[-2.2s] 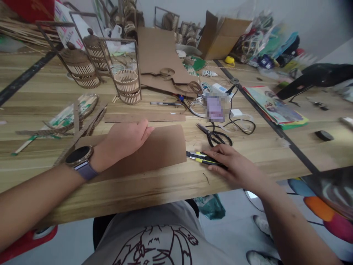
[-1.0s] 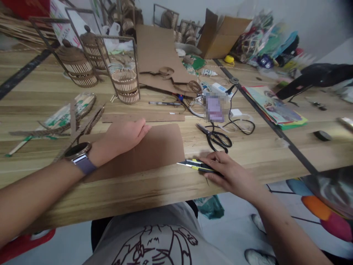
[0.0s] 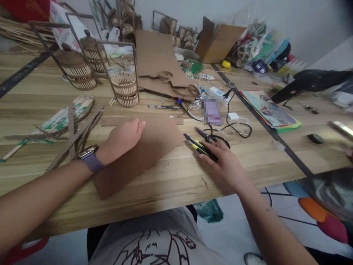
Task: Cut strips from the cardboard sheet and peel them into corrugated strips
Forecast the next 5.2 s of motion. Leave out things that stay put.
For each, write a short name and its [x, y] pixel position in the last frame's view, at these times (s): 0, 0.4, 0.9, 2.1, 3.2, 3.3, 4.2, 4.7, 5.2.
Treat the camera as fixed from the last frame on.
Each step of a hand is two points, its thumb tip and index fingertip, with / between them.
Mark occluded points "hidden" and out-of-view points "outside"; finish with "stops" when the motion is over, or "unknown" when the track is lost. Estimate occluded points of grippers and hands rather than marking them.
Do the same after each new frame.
rectangular brown cardboard sheet: [141, 153] [142, 155] [142, 150] [143, 145] [144, 145] [143, 145] [144, 144] [144, 143] [146, 139]
black and yellow utility knife: [205, 151] [206, 154] [194, 157] [180, 149] [165, 168] [165, 169] [155, 182] [150, 182] [172, 181]
left hand: [142, 124]/[138, 131] [146, 127]/[140, 134] [146, 120]/[140, 127] [150, 142]/[157, 132] stops
right hand: [201, 153]/[199, 143] [204, 158]/[199, 146] [191, 161]/[186, 148] [181, 153]/[175, 142] [166, 171]/[159, 160] [166, 172]/[159, 160] [156, 186]/[149, 173] [155, 187]/[145, 176] [175, 184]/[165, 166]

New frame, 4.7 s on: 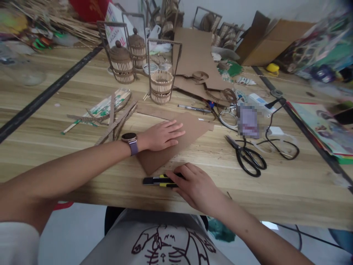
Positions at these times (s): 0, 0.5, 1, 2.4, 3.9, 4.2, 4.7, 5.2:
rectangular brown cardboard sheet: [169, 142] [173, 139] [157, 121] [166, 137] stops
black and yellow utility knife: [169, 181] [192, 186] [198, 187] [198, 187] [196, 165] stops
narrow cardboard strip: hidden hidden hidden [196, 115] [181, 117] [183, 120] stops
left hand: [177, 143]/[184, 133] [181, 152]/[190, 122] [158, 138]/[175, 114] [186, 143]/[180, 154] [187, 155]/[189, 151] [189, 154]/[189, 148] [190, 155]/[191, 148] [190, 157]/[192, 152]
right hand: [175, 187]/[166, 174] [196, 191]/[188, 169] [189, 152]/[186, 150] [176, 168]/[174, 157] [187, 169]/[188, 158] [190, 168]/[190, 156] stops

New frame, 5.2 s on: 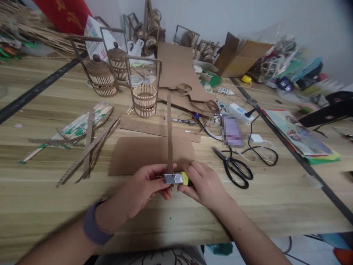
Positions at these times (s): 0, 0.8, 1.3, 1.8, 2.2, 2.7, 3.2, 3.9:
black and yellow utility knife: [188, 180] [190, 175] [187, 178] [192, 171] [188, 179] stops
narrow cardboard strip: [170, 137] [167, 140] [170, 143] [166, 143] [168, 142] [169, 141] stops
left hand: [177, 181]/[180, 171] [175, 173]/[177, 168] [177, 173]/[176, 178] [176, 172]/[171, 184] [175, 173]/[171, 181] [176, 175]/[171, 185] stops
right hand: [178, 189]/[180, 171] [179, 183]/[183, 168] [177, 186]/[181, 172] [182, 177]/[185, 167] [179, 186]/[182, 173] stops

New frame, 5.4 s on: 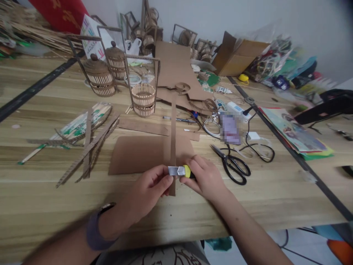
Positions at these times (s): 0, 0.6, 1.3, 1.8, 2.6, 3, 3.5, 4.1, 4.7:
black and yellow utility knife: [190, 173] [190, 170] [196, 165] [204, 155] [217, 165] stops
narrow cardboard strip: [173, 144] [175, 144] [177, 146] [179, 149] [189, 137] [189, 131] [187, 134] [190, 143] [164, 133]
left hand: [174, 175]/[174, 183] [177, 179]/[175, 186] [176, 181]/[171, 192] [178, 184]/[174, 193] [176, 181]/[169, 190] [175, 176]/[171, 177] [171, 173]/[169, 173] [174, 177]/[171, 183] [170, 174]/[164, 176]
right hand: [179, 181]/[182, 166] [180, 176]/[183, 164] [185, 168]/[188, 160] [194, 155]/[197, 152] [180, 153]/[185, 163] [185, 147]/[175, 153] [176, 156]/[170, 158] [181, 157]/[174, 158] [173, 167]/[173, 169]

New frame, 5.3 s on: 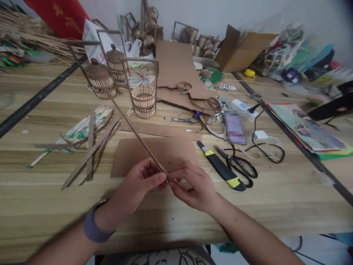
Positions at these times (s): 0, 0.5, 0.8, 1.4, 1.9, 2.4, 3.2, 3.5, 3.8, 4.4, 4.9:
narrow cardboard strip: [141, 141] [126, 126] [129, 120] [147, 116] [154, 121] [164, 132] [171, 132] [172, 130] [173, 130] [167, 133] [164, 133]
left hand: [168, 174]/[162, 174] [166, 173]/[160, 173] [166, 175]/[160, 174] [168, 176]/[162, 176] [170, 177]/[163, 176] [170, 175]/[168, 173] [168, 175]/[171, 179] [164, 177]/[167, 185] [162, 178]/[164, 186] [162, 172]/[163, 181] [165, 173]/[164, 185]
right hand: [171, 181]/[168, 181] [172, 176]/[169, 180] [170, 176]/[168, 181] [171, 180]/[171, 185] [173, 182]/[174, 185] [173, 181]/[174, 185] [173, 176]/[174, 180] [173, 177]/[173, 181] [172, 177]/[173, 182] [170, 175]/[167, 173] [172, 175]/[169, 177]

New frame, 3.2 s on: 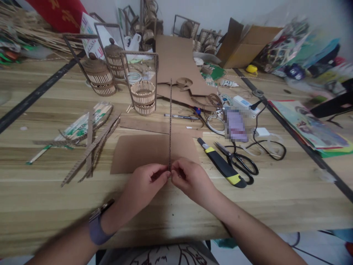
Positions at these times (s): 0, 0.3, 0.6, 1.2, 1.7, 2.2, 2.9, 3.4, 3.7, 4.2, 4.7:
narrow cardboard strip: [170, 129] [172, 127] [173, 127] [167, 130] [164, 130] [180, 123] [170, 141] [177, 143] [181, 143] [174, 142] [174, 141]
left hand: [168, 172]/[171, 176] [164, 174]/[167, 182] [162, 175]/[164, 183] [162, 169]/[163, 178] [165, 170]/[164, 181] [166, 173]/[166, 182] [169, 173]/[167, 179] [164, 175]/[167, 182] [159, 176]/[167, 181] [168, 171]/[164, 184] [167, 171]/[161, 185]
right hand: [173, 173]/[174, 177] [172, 174]/[173, 178] [172, 174]/[173, 179] [170, 172]/[167, 170] [172, 172]/[169, 173] [176, 173]/[173, 175] [176, 174]/[174, 175] [175, 178]/[172, 180] [181, 179]/[178, 182] [170, 176]/[171, 174] [174, 171]/[172, 174]

